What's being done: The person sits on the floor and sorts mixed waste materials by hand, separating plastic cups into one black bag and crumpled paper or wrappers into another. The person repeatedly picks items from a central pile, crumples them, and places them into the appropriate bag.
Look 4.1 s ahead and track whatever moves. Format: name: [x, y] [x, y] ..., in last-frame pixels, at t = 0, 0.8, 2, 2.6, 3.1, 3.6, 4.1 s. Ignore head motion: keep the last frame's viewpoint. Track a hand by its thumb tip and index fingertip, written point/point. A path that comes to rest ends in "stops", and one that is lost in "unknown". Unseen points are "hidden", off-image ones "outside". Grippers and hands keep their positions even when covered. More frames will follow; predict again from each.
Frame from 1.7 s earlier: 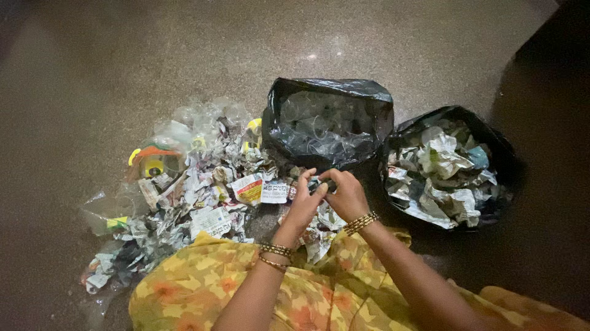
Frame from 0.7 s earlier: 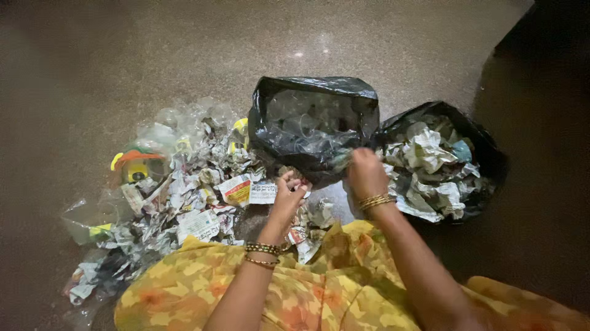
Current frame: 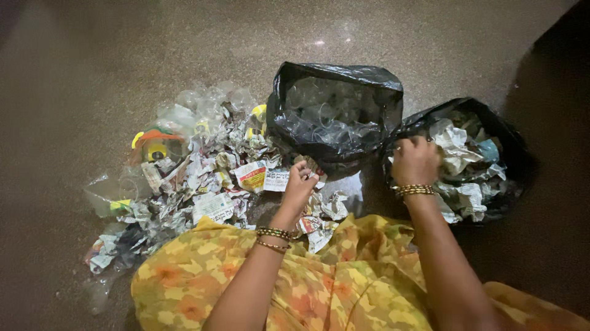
crumpled blue-green paper: [385, 162] [409, 170] stops
newspaper scrap with red photo: [334, 205] [324, 179] [330, 172] stops
left hand: [316, 176]/[305, 165] [315, 177]/[304, 164] [324, 182]/[317, 166] stops
right hand: [398, 153]/[399, 148] [331, 193]/[330, 184] [346, 167]/[349, 164] [338, 177]/[336, 157] stops

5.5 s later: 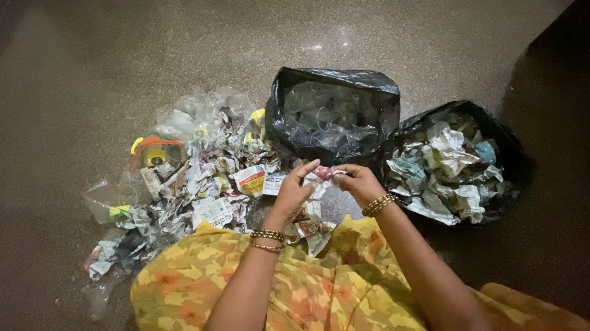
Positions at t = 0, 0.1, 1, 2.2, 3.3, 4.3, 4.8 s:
newspaper scrap with red photo: [324, 175] [323, 176] [330, 174] [352, 166] hidden hidden hidden
newspaper piece with yellow-red advert: [258, 181] [258, 181] [258, 181] [258, 181] [256, 180] [276, 177] [251, 178]
newspaper piece with brown-orange print: [313, 234] [313, 234] [313, 234] [313, 234] [313, 234] [313, 234] [310, 218]
left hand: [315, 186]/[319, 161] [317, 184]/[319, 159] [318, 174]/[322, 165] [321, 189]/[312, 175] [288, 181]/[282, 173] [284, 176]/[279, 172] [303, 202]/[294, 189]
right hand: [335, 179]/[329, 172] [333, 177]/[328, 176] [338, 179]/[334, 164] [355, 165]/[349, 166] [465, 142]/[478, 140] [345, 193]/[342, 174] [325, 248]/[306, 234]

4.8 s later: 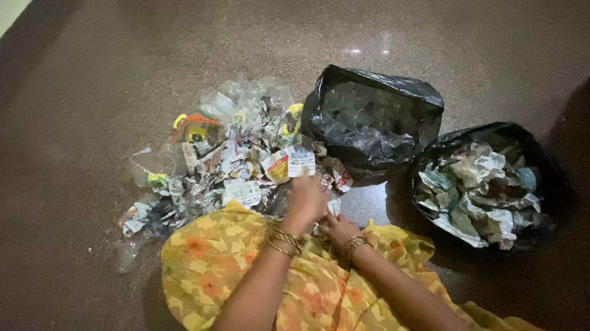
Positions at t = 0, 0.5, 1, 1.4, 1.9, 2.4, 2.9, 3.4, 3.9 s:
newspaper piece with yellow-red advert: [289, 165] [289, 165] [289, 165] [289, 165] [289, 165] [289, 165] [284, 150] [281, 139] hidden
newspaper piece with brown-orange print: [329, 213] [325, 174] [301, 168] [301, 168] [301, 168] [301, 168] [301, 168] [301, 168] hidden
yellow paper cup: [289, 129] [289, 129] [289, 129] [289, 129] [289, 129] [289, 129] [289, 129] [289, 129] [305, 136]
bunch of crumpled newspaper scraps: [258, 140] [258, 140] [258, 140] [258, 140] [258, 140] [258, 140] [258, 140] [262, 142] [286, 171]
left hand: [325, 197]/[317, 183] [346, 299]/[340, 300] [288, 300]/[289, 272] [269, 278]/[271, 253] [274, 272]/[280, 248] [265, 243]/[267, 225] [292, 136]/[284, 125] [277, 137]/[256, 134] [292, 172]/[282, 161]
right hand: [338, 245]/[321, 230] [337, 204]/[325, 170] [410, 225]/[401, 206] [379, 267]/[375, 258] [331, 258]/[330, 258] [349, 265]/[347, 253] [350, 196]/[348, 179] [320, 157]/[329, 149] [298, 185]/[302, 167]

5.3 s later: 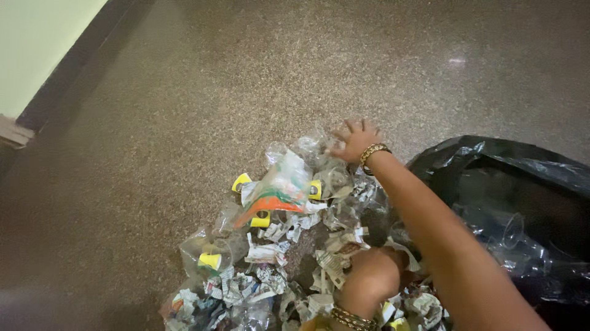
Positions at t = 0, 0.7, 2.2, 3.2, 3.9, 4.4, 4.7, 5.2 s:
yellow paper cup: [397, 325] [397, 325] [465, 279] [488, 305] outside [468, 328] [478, 329] [470, 322]
yellow paper cup: hidden [405, 221] hidden outside stops
black bag of plastic cups: [505, 216] [505, 216] [476, 192] [526, 230] [554, 253] stops
bunch of crumpled newspaper scraps: [369, 271] outside stops
bunch of clear plastic cups: [337, 160] [360, 238] [377, 234] stops
left hand: [405, 276]/[397, 270] [355, 208]/[351, 204] [371, 201]/[368, 189] [418, 226]/[413, 225] outside/[478, 329] outside/[464, 311] outside/[466, 315] [466, 326]/[468, 309]
right hand: [327, 156]/[333, 133] [341, 214]/[343, 195] [458, 309]/[458, 280] outside/[495, 316] outside outside/[472, 325] outside/[477, 322] outside/[483, 313]

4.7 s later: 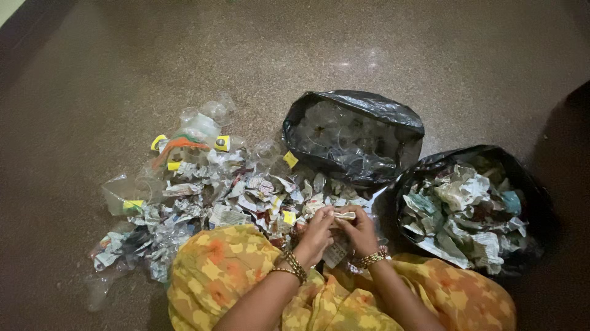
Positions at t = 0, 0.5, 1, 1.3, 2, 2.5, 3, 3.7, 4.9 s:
yellow paper cup: [342, 216] [335, 208] [341, 205] [337, 205] [334, 199] [340, 198] [339, 205] [338, 202] [343, 204]
left hand: [330, 212]/[333, 207] [325, 205]/[330, 198] [328, 201]/[333, 195] [327, 200]/[334, 200] [330, 204]/[324, 192] [334, 207]/[330, 194] [328, 201]/[333, 200] [329, 203]/[326, 194] [327, 205]/[327, 199]
right hand: [339, 219]/[342, 211] [337, 219]/[338, 199] [339, 212]/[342, 198] [342, 209]/[342, 203] [339, 209]/[340, 193] [342, 211]/[341, 206] [344, 211]/[345, 207] [342, 214]/[339, 206] [334, 221]/[339, 198]

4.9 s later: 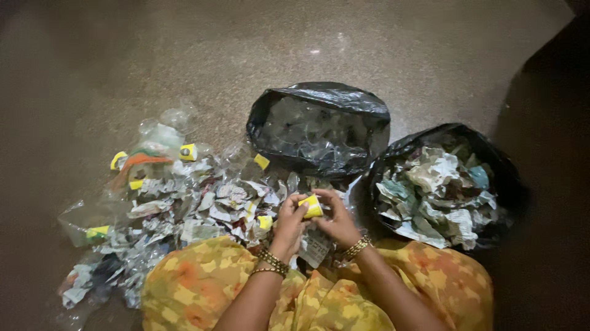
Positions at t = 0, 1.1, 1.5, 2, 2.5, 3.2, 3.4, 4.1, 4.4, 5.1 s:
newspaper piece with yellow-red advert: [313, 247] [313, 247] [310, 240] [316, 198] [307, 204] [313, 199] [304, 198] [326, 202] [324, 209] [311, 205]
yellow paper cup: [311, 206] [455, 160] stops
left hand: [306, 204]/[306, 197] [302, 197]/[296, 190] [298, 198]/[292, 190] [316, 203]/[316, 193] [310, 211]/[306, 197] [317, 203]/[317, 195] [306, 200]/[312, 191] [328, 210]/[323, 194] [330, 213]/[323, 193] [315, 206]/[311, 189]
right hand: [315, 219]/[316, 196] [403, 173]/[411, 159] [323, 229]/[312, 213] [337, 207]/[332, 201] [314, 230]/[307, 200] [318, 216]/[317, 199] [309, 231]/[310, 193] [336, 208]/[331, 201] [325, 214]/[324, 195] [313, 225]/[311, 198]

